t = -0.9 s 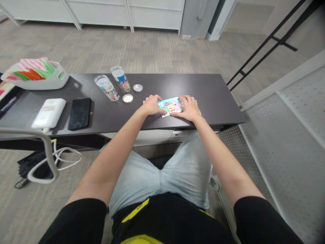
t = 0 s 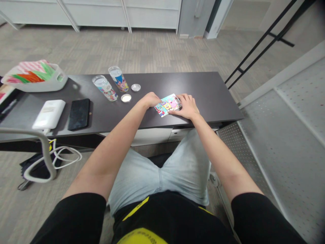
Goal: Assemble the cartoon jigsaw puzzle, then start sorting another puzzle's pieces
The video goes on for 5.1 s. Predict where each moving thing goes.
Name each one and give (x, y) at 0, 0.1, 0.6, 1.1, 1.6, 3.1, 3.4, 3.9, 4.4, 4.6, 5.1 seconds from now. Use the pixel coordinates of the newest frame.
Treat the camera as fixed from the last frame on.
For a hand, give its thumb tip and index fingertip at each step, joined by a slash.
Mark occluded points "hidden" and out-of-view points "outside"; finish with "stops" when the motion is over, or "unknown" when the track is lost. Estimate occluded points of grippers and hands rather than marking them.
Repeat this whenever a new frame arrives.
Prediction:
left hand: (162, 106)/(160, 105) (162, 105)/(160, 105) (160, 99)/(158, 97) (168, 117)/(158, 104) (165, 111)/(162, 106) (147, 92)/(146, 91) (159, 112)/(154, 101) (153, 100)/(152, 96) (155, 103)/(156, 104) (153, 101)/(157, 100) (160, 101)/(161, 100)
right hand: (168, 112)/(175, 97) (168, 113)/(174, 97) (167, 111)/(175, 96) (173, 103)/(176, 97) (174, 99)/(177, 97) (171, 107)/(178, 98) (174, 107)/(176, 99) (175, 106)/(178, 101) (171, 106)/(171, 98) (166, 103)/(165, 98) (168, 102)/(164, 97)

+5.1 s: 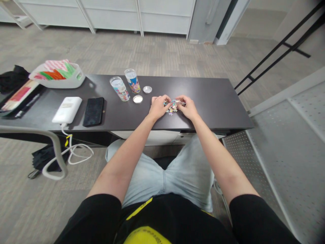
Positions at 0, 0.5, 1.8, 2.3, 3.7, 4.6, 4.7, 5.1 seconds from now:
left hand: (170, 104)/(171, 103) (167, 100)/(167, 101) (178, 107)/(178, 104) (177, 107)/(177, 106) (172, 111)/(170, 101) (168, 112)/(159, 98) (167, 117)/(160, 103) (173, 107)/(168, 95)
right hand: (178, 105)/(174, 100) (181, 109)/(184, 106) (181, 109)/(180, 105) (181, 109)/(180, 104) (179, 108)/(180, 106) (180, 101)/(178, 98) (180, 102)/(179, 97) (177, 105)/(181, 95)

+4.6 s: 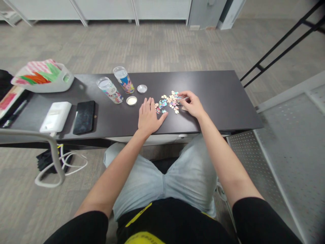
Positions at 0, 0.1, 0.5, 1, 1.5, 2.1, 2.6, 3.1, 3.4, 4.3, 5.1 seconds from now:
colorful cartoon jigsaw puzzle: (170, 102) (170, 102) (173, 100) (173, 97) (172, 93) (171, 92) (174, 92) (175, 93) (177, 92) (171, 90) (174, 91)
left hand: (165, 113)/(155, 98) (165, 118)/(156, 103) (171, 107)/(165, 94) (172, 91)/(171, 84) (166, 86)/(168, 87) (165, 81)/(166, 83) (169, 89)/(168, 84) (169, 95)/(171, 89) (170, 87)/(172, 86) (163, 72)/(165, 81) (169, 80)/(165, 82)
right hand: (179, 100)/(177, 96) (179, 101)/(178, 95) (175, 104)/(179, 92) (171, 81)/(171, 81) (171, 105)/(166, 82) (171, 107)/(166, 78) (173, 98)/(171, 89) (177, 87)/(173, 85) (179, 85)/(179, 83) (169, 99)/(167, 92) (175, 111)/(169, 88)

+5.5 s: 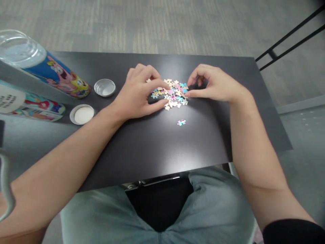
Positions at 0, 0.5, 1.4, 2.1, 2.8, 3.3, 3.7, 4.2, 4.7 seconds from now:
colorful cartoon jigsaw puzzle: (173, 94) (174, 90) (169, 89) (166, 88) (165, 89) (164, 89) (162, 88) (160, 89) (158, 86)
pink and white jigsaw piece: hidden hidden hidden (172, 108) (169, 126) stops
left hand: (167, 99)/(168, 91) (164, 100)/(168, 99) (160, 91)/(165, 92) (162, 96)/(166, 95) (161, 95)/(164, 93) (159, 99)/(164, 89) (160, 104)/(156, 98) (157, 105)/(155, 103) (154, 109)/(150, 109)
right hand: (182, 99)/(185, 89) (181, 93)/(188, 91) (171, 103)/(174, 97) (173, 113)/(174, 109) (166, 123)/(161, 96) (166, 100)/(164, 95) (164, 101)/(163, 98) (163, 106)/(164, 102) (163, 108)/(160, 104)

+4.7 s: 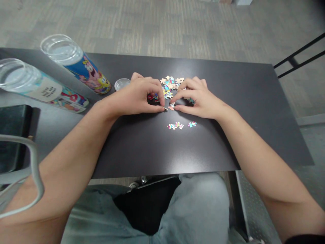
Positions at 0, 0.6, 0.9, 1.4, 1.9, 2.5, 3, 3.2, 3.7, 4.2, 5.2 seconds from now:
colorful cartoon jigsaw puzzle: (171, 88) (171, 88) (171, 88) (171, 88) (171, 88) (171, 88) (171, 88) (171, 88) (179, 87) (174, 86) (181, 86)
blue and pink jigsaw piece: (192, 125) (192, 125) (192, 125) (192, 125) (192, 125) (192, 125) (192, 125) (192, 125) (192, 125) (191, 126) (202, 118)
red, white and teal jigsaw piece: (172, 127) (172, 127) (172, 127) (172, 127) (172, 127) (172, 127) (166, 127) (164, 127) (161, 125) stops
pink and white jigsaw piece: (179, 125) (179, 125) (179, 125) (179, 125) (179, 125) (179, 125) (178, 127) (171, 129) stops
left hand: (166, 108)/(162, 108) (162, 97)/(159, 97) (162, 97)/(162, 100) (161, 100)/(159, 101) (163, 105)/(161, 102) (175, 115)/(166, 100) (179, 127)/(173, 96) (173, 131)/(170, 93) (172, 119)/(170, 88) (169, 104)/(166, 81) (169, 111)/(171, 87)
right hand: (174, 108)/(171, 104) (170, 113)/(171, 102) (171, 104)/(173, 98) (169, 107)/(169, 100) (175, 106)/(177, 107) (172, 114)/(170, 108) (170, 105)/(173, 101) (170, 111)/(175, 94) (182, 119)/(180, 82) (184, 129)/(177, 83) (188, 115)/(191, 76)

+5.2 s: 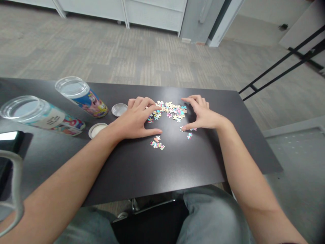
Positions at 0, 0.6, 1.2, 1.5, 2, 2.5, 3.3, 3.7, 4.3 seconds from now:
left hand: (162, 131)/(162, 110) (163, 125)/(166, 113) (161, 121)/(166, 112) (169, 135)/(174, 134) (171, 141)/(163, 142) (163, 121)/(158, 125) (157, 132)/(157, 136) (159, 137)/(159, 140) (168, 151)/(170, 148)
right hand: (179, 133)/(179, 100) (179, 118)/(178, 112) (177, 127)/(175, 123) (187, 122)/(183, 119) (179, 128)/(173, 124) (180, 128)/(174, 126) (178, 124)/(175, 122) (169, 132)/(169, 131) (181, 125)/(182, 123)

